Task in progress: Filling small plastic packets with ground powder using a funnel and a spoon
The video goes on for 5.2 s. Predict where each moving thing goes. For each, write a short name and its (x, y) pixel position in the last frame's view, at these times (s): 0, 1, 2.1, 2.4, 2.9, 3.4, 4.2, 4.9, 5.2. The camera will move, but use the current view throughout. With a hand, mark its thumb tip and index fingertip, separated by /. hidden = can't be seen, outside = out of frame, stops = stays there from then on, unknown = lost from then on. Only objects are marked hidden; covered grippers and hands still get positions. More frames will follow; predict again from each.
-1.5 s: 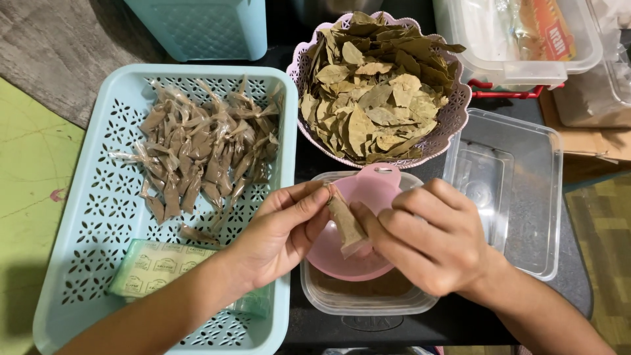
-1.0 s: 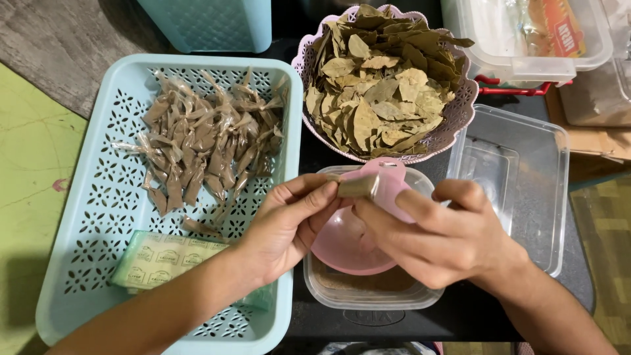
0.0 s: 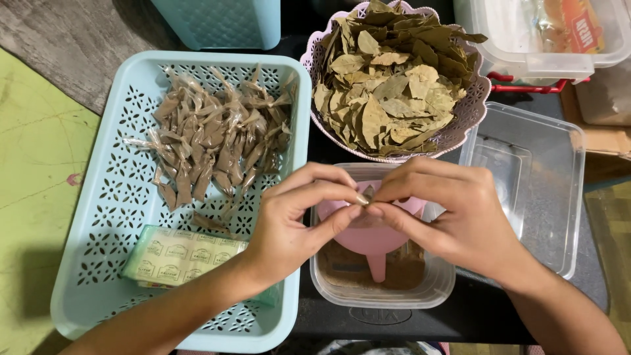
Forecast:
powder-filled plastic packet: (364, 198) (362, 224) (345, 241) (345, 237) (351, 243) (365, 244) (360, 225) (361, 222) (351, 209)
left hand: (358, 213)/(360, 197) (363, 230)/(362, 214) (356, 214)/(355, 205) (353, 218)/(354, 210) (359, 219)/(364, 217) (366, 229)/(371, 225) (357, 223)/(361, 215) (358, 222)/(361, 214) (361, 218)/(369, 193)
right hand: (369, 213)/(372, 205) (365, 219)/(361, 201) (361, 215)/(364, 205) (373, 213)/(366, 197) (370, 216)/(369, 210) (385, 225)/(378, 221) (378, 195)/(372, 187) (379, 198)/(374, 201) (372, 203)/(369, 196)

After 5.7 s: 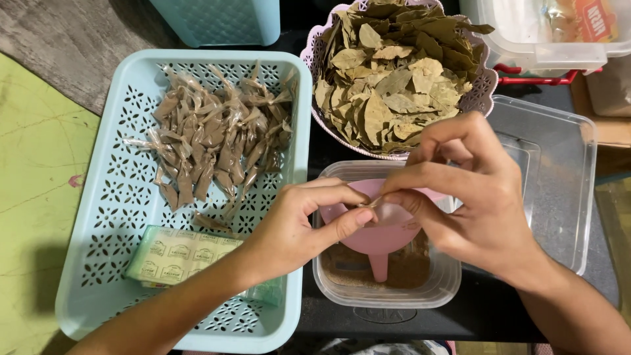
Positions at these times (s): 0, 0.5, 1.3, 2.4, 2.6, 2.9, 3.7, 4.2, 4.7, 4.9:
powder-filled plastic packet: (365, 207) (359, 202) (323, 151) hidden hidden hidden hidden hidden hidden hidden
left hand: (368, 219)/(376, 213) (361, 215)/(374, 200) (316, 166)/(316, 156) (276, 136)/(342, 138) (303, 154)/(339, 146) (328, 188)/(326, 176) (329, 173)/(352, 168) (345, 194)/(360, 188) (312, 166)/(327, 158) (299, 153)/(325, 144)
right hand: (388, 184)/(385, 179) (376, 192)/(373, 192) (465, 131)/(392, 106) (401, 168)/(389, 173) (402, 160)/(368, 155) (399, 173)/(398, 161) (458, 147)/(440, 132) (465, 132)/(406, 169) (487, 132)/(429, 155) (480, 141)/(435, 154)

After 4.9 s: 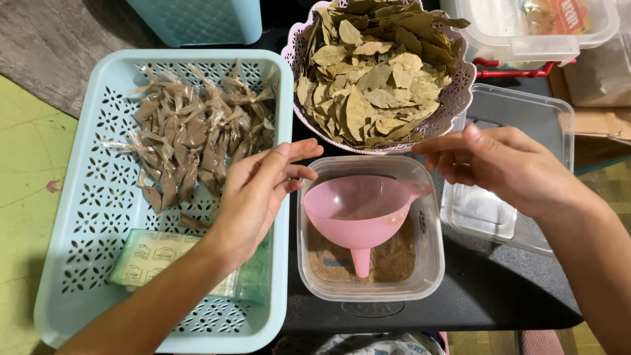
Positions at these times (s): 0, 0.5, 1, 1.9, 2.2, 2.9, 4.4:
empty clear plastic packet: hidden hidden hidden hidden hidden (454, 181) (346, 209)
left hand: (285, 152)/(311, 142) (304, 159)/(313, 153) (296, 154)/(306, 140) (308, 166)/(316, 142) (314, 170)/(324, 150) (331, 190)/(343, 173) (346, 224)/(352, 213)
right hand: (464, 135)/(422, 149) (430, 166)/(424, 159) (442, 176)/(438, 168) (477, 164)/(469, 159) (465, 172)/(465, 149) (450, 185)/(452, 179) (352, 208)/(373, 207)

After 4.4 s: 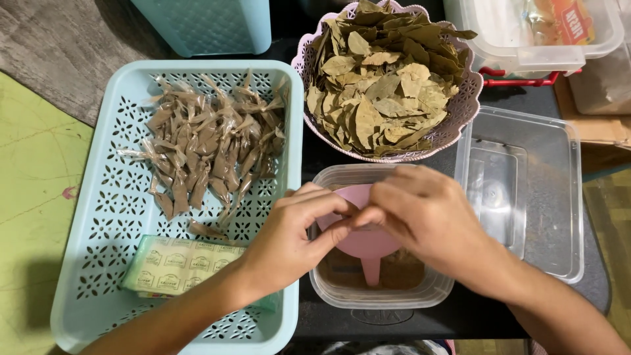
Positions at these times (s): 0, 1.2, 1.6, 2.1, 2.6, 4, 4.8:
empty clear plastic packet: (355, 216) (358, 218) (354, 225) (356, 211) (362, 233) (357, 221) (359, 214)
left hand: (355, 231)/(360, 220) (353, 229)/(354, 221) (359, 233)/(357, 219) (349, 219)/(350, 209) (361, 237)/(363, 223) (350, 216)/(351, 217) (352, 215)/(352, 214)
right hand: (362, 215)/(381, 214) (368, 218)/(367, 204) (363, 212)/(377, 220) (372, 203)/(357, 196) (363, 219)/(372, 221) (372, 205)/(373, 212) (366, 202)/(354, 192)

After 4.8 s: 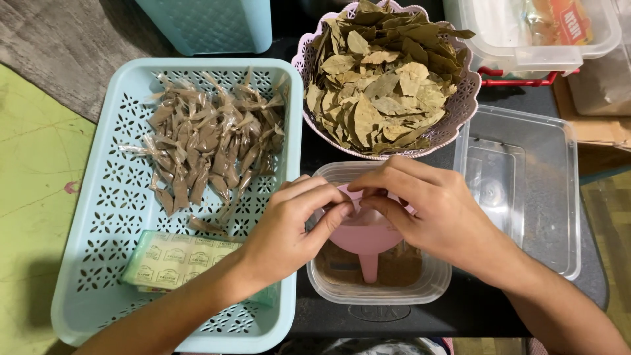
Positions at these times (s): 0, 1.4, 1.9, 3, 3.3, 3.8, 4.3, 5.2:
empty clear plastic packet: (357, 209) (348, 214) (357, 215) (349, 217) (362, 211) (360, 217) (350, 224) (351, 224)
left hand: (350, 210)/(350, 209) (351, 222)/(349, 220) (350, 216)/(350, 214) (341, 216)/(346, 215) (350, 216)/(352, 213) (346, 227)/(357, 222) (350, 227)/(358, 224) (348, 224)/(357, 212)
right hand: (364, 197)/(352, 187) (358, 212)/(377, 219) (378, 202)/(374, 206) (369, 208)/(383, 205) (387, 192)/(400, 201) (361, 213)/(374, 209) (357, 213)/(372, 216) (352, 211)/(364, 214)

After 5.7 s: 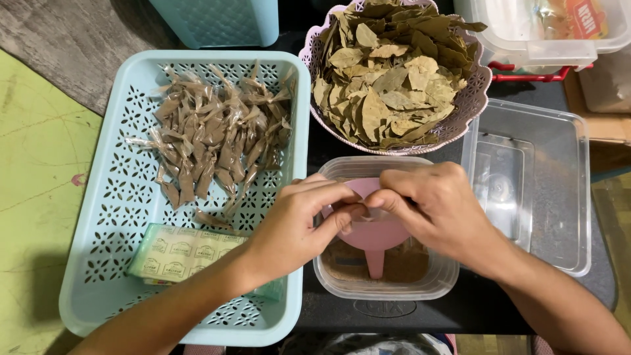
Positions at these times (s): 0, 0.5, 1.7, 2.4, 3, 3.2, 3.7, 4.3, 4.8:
empty clear plastic packet: (359, 216) (369, 209) (373, 211) (371, 202) (366, 220) (353, 223) (354, 206) (350, 207) (350, 212)
pink plastic funnel: (373, 223) (373, 223) (373, 223) (373, 223) (373, 223) (376, 207) (438, 117) (480, 94) (468, 110)
left hand: (355, 216)/(366, 207) (358, 213)/(360, 215) (355, 215)/(361, 209) (361, 217)/(362, 176) (358, 232)/(357, 218) (353, 228)/(352, 215) (350, 213)/(348, 203) (349, 216)/(347, 205) (348, 218)/(349, 204)
right hand: (370, 200)/(384, 212) (380, 188)/(392, 204) (391, 184)/(386, 174) (391, 185)/(374, 162) (396, 254)/(396, 222) (398, 235)/(401, 220) (434, 166)/(450, 158) (558, 115)/(558, 103) (542, 130)/(538, 122)

